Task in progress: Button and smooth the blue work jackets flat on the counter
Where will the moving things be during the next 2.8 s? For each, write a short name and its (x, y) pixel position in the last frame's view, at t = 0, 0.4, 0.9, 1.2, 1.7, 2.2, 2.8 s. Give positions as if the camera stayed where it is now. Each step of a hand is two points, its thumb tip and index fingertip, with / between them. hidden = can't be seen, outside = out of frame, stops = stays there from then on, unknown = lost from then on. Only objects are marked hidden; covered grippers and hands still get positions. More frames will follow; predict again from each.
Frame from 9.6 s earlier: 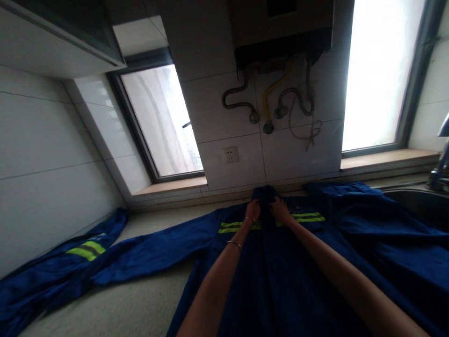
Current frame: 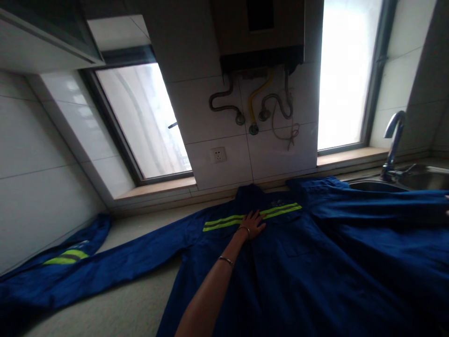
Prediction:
blue work jacket with yellow stripes: (261, 267) (262, 268) (261, 279) (262, 283) (263, 304) (264, 297) (266, 306)
left hand: (266, 225)/(265, 215) (265, 223)/(263, 211) (242, 242)/(234, 228) (242, 244)/(235, 229) unknown

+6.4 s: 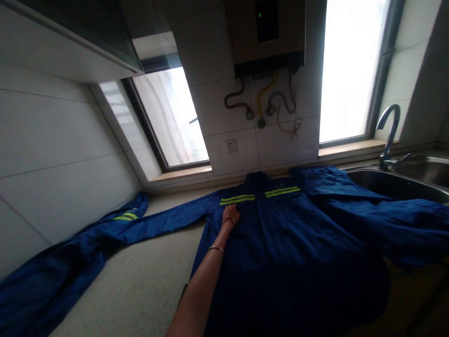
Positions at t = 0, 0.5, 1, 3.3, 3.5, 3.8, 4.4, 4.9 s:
blue work jacket with yellow stripes: (265, 243) (266, 242) (264, 238) (261, 229) stops

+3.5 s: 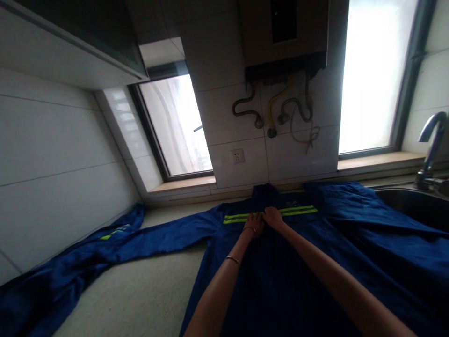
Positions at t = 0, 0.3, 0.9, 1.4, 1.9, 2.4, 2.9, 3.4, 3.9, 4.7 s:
right hand: (267, 213)/(268, 214) (268, 212)/(268, 212) (263, 210)/(264, 211) (264, 212)/(262, 213) (264, 214)/(263, 215) (267, 214)/(265, 213) (303, 222)/(301, 222) (304, 223)/(301, 224) unknown

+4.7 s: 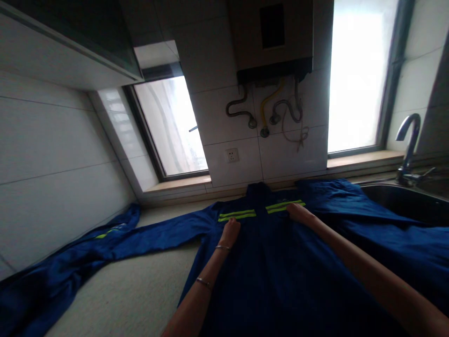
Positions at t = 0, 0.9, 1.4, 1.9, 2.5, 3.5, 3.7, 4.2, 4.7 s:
blue work jacket with yellow stripes: (265, 258) (265, 260) (268, 266) (268, 261) (266, 249) (267, 262) (268, 264) (269, 268) (269, 270)
left hand: (234, 227)/(236, 228) (237, 228)/(238, 228) (243, 223)/(240, 215) (243, 219)/(238, 213) (243, 211)/(239, 206) (246, 260)/(243, 255) (250, 323)/(251, 306) outside/(267, 312) outside

